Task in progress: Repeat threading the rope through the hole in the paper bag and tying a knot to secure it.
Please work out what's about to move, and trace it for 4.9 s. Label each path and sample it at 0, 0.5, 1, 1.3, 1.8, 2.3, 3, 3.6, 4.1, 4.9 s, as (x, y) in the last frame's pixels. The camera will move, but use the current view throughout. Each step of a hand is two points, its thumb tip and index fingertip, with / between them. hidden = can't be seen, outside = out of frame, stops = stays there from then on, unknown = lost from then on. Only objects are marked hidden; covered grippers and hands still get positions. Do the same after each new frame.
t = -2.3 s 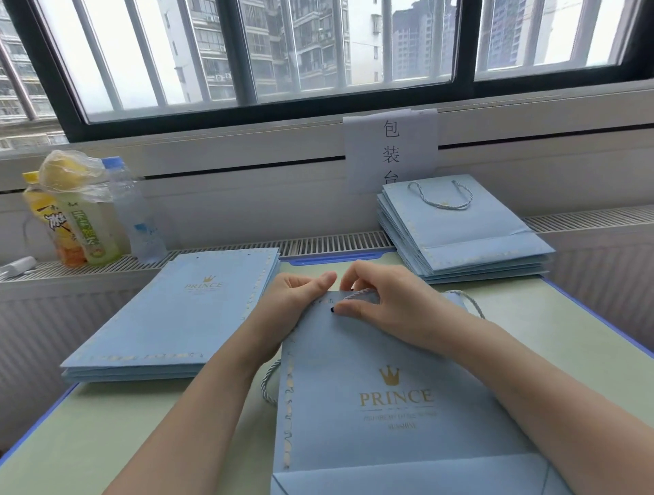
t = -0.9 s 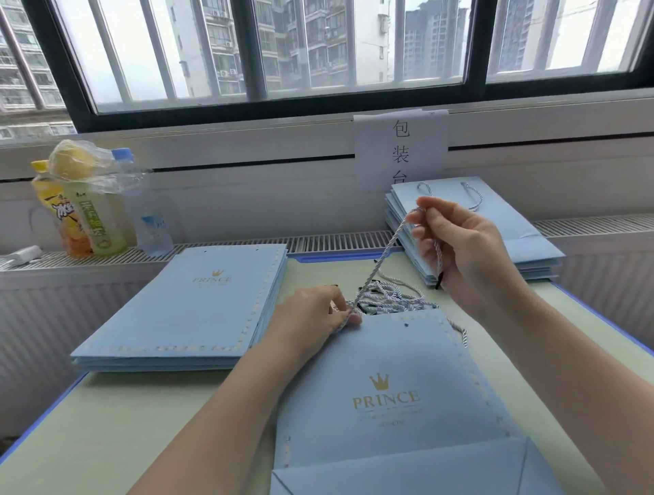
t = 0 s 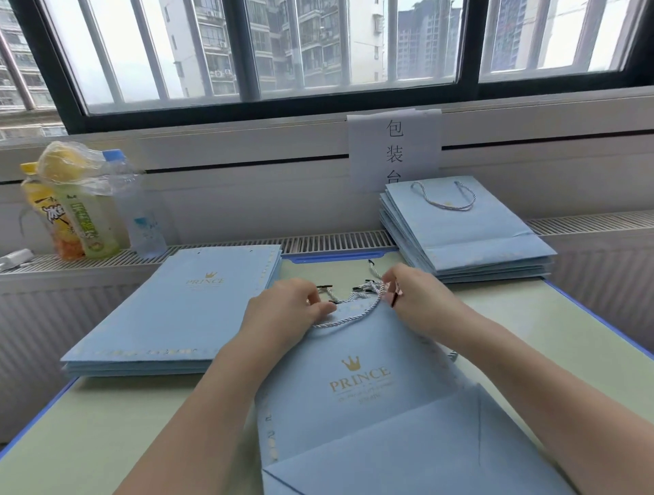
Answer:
light blue PRINCE paper bag: (380, 413) (388, 409) (370, 405) (374, 405) (381, 415) (383, 436) (380, 434) (394, 415) (412, 378) (375, 393)
twisted silver-blue rope with black tips: (360, 316) (384, 296) (375, 321) (361, 322) (356, 326) (340, 338) (342, 341) (384, 274) (407, 259) (433, 359)
left hand: (334, 299)/(317, 308) (364, 283)/(340, 270) (324, 289)/(306, 295) (336, 287)/(324, 284) (332, 280)/(330, 295) (337, 290)/(336, 312) (336, 294)/(329, 312) (314, 267)/(312, 286) (325, 273)/(334, 282) (323, 270)/(327, 270)
right hand: (393, 290)/(384, 277) (390, 235)/(371, 252) (386, 247)/(382, 273) (365, 290)/(359, 294) (354, 296)/(363, 306) (337, 297)/(337, 290) (335, 304)/(329, 300) (408, 236)/(393, 234) (449, 208)/(436, 202) (399, 242)/(432, 279)

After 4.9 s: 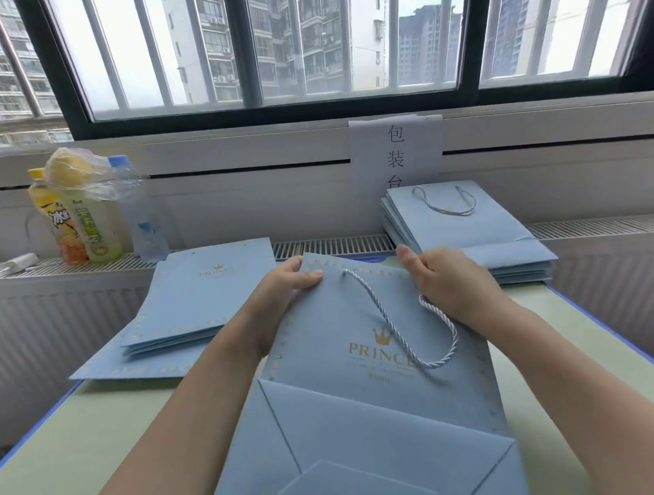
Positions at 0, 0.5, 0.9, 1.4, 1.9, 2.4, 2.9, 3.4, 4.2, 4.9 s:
light blue PRINCE paper bag: (376, 398) (387, 426) (388, 402) (363, 338) (350, 305) (367, 259) (413, 219) (385, 244) (344, 233) (339, 226)
twisted silver-blue rope with black tips: (434, 364) (415, 365) (393, 356) (354, 301) (338, 285) (350, 233) hidden hidden hidden hidden
left hand: (324, 276)/(329, 275) (349, 286)/(349, 306) (333, 267)/(330, 285) (264, 239)/(275, 254) (237, 231)/(250, 248) (292, 220)/(345, 216) (345, 259)/(366, 256) (317, 254)/(331, 260) (301, 246)/(310, 244) (306, 248)/(312, 239)
right hand: (400, 247)/(433, 284) (365, 274)/(398, 303) (375, 255)/(384, 276) (354, 286)/(381, 302) (339, 300)/(342, 286) (320, 292)/(349, 222) (438, 184)/(427, 178) (460, 186)/(444, 195) (394, 250)/(397, 228) (359, 283)/(344, 284)

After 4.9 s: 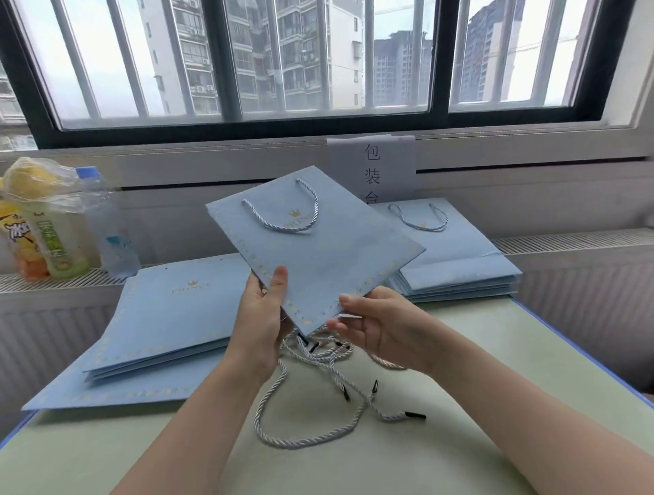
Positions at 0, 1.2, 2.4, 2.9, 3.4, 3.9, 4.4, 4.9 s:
light blue PRINCE paper bag: (315, 245) (442, 234) stops
light blue PRINCE paper bag: (179, 308) (179, 308) (179, 309) (180, 320) (176, 330) (256, 335) (340, 318) (409, 413)
stack of flat light blue paper bags: (148, 367) (148, 367) (139, 358) (135, 382) (146, 383) stops
twisted silver-blue rope with black tips: (388, 365) (388, 365) (375, 372) (375, 370) (370, 374) (390, 318) (406, 270) (420, 230)
left hand: (283, 265)/(289, 256) (314, 317)/(331, 318) (282, 314)/(269, 312) (278, 316)/(258, 299) (264, 322)/(261, 320) (358, 354)/(362, 348) (263, 272)/(250, 270) (319, 324)/(324, 286)
right hand: (335, 300)/(321, 301) (446, 282)/(447, 268) (387, 312)/(390, 315) (375, 291)/(364, 286) (364, 293)/(350, 295) (338, 304)/(338, 325) (401, 258)/(407, 290) (428, 233)/(416, 220)

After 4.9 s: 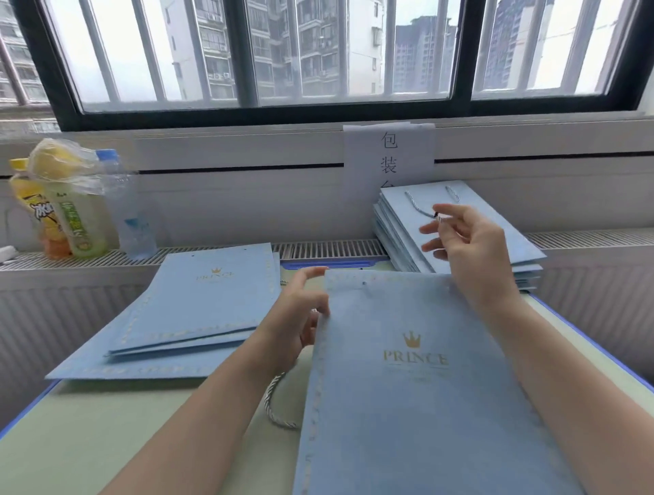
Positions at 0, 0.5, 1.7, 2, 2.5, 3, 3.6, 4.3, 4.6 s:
light blue PRINCE paper bag: (424, 398) (409, 413) (408, 423) (406, 424) (400, 433) (403, 435) (401, 430) (384, 409) (384, 408)
twisted silver-blue rope with black tips: (439, 216) (355, 300) (464, 334) (461, 330) (458, 334) (398, 322) (339, 309) (379, 245) (405, 260)
left hand: (330, 311)/(336, 273) (325, 292)/(340, 291) (334, 292)/(342, 305) (327, 289)/(329, 308) (325, 273)/(324, 309) (324, 270)/(328, 311) (332, 280)/(302, 312) (315, 291)/(281, 309) (312, 290)/(283, 299)
right hand: (445, 223)/(433, 209) (350, 291)/(349, 294) (330, 317)/(349, 310) (326, 311)/(340, 313) (318, 314)/(330, 292) (323, 310)/(335, 298) (336, 303)/(344, 301) (418, 218)/(413, 213) (471, 231)/(472, 215)

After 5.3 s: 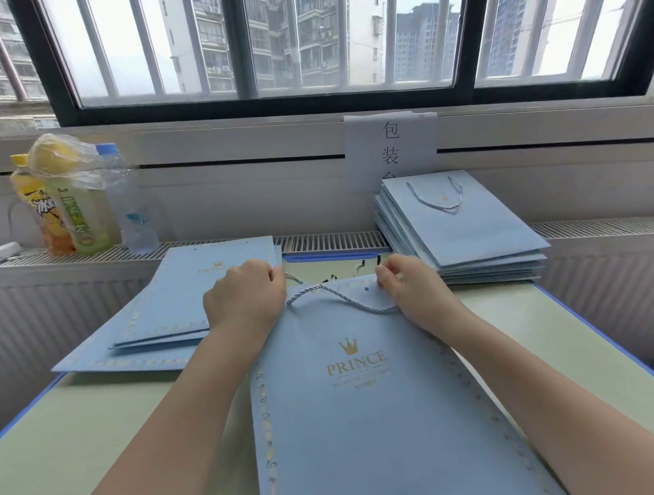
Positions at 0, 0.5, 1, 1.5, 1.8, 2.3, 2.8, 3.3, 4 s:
light blue PRINCE paper bag: (378, 400) (371, 422) (369, 421) (368, 420) (365, 421) (364, 433) (360, 437) (364, 435) (385, 365)
twisted silver-blue rope with black tips: (368, 308) (371, 334) (362, 351) (357, 353) (354, 358) (343, 360) (335, 367) (335, 365) (389, 286)
left hand: (270, 260)/(265, 289) (349, 300)/(334, 301) (330, 289)/(323, 297) (329, 285)/(331, 292) (328, 285)/(327, 296) (327, 282)/(327, 304) (324, 277)/(325, 311) (323, 282)/(325, 297) (293, 259)/(282, 273)
right hand: (378, 266)/(378, 281) (374, 266)/(375, 279) (356, 287)/(355, 294) (360, 305)/(350, 306) (341, 300)/(335, 305) (328, 303)/(324, 305) (324, 309)/(324, 306) (333, 281)/(326, 285) (402, 227)/(391, 225)

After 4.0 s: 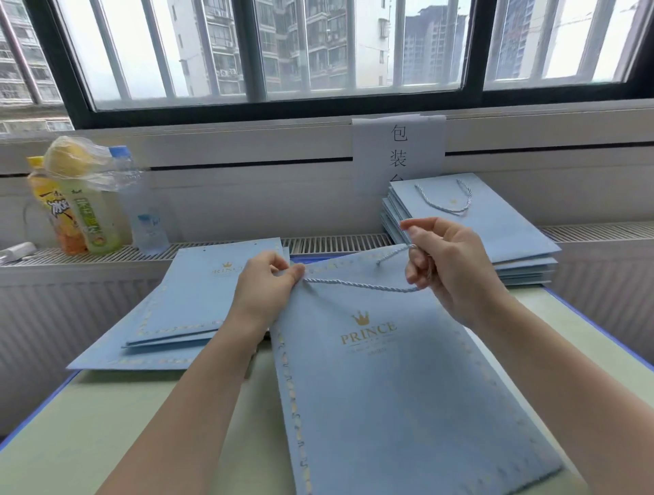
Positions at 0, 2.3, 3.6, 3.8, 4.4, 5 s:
light blue PRINCE paper bag: (393, 367) (355, 306) (265, 264) (269, 265) (299, 273) (356, 316)
twisted silver-blue rope with black tips: hidden hidden (381, 350) (383, 356) (423, 249) (433, 235)
left hand: (302, 261)/(291, 274) (273, 223)/(308, 244) (217, 251)/(203, 247) (219, 251)/(205, 246) (245, 246)/(243, 240) (299, 268)/(316, 267)
right hand: (412, 230)/(401, 228) (409, 249)/(403, 263) (372, 288)/(375, 296) (365, 349)/(379, 345) (449, 212)/(450, 216) (458, 202)/(442, 195)

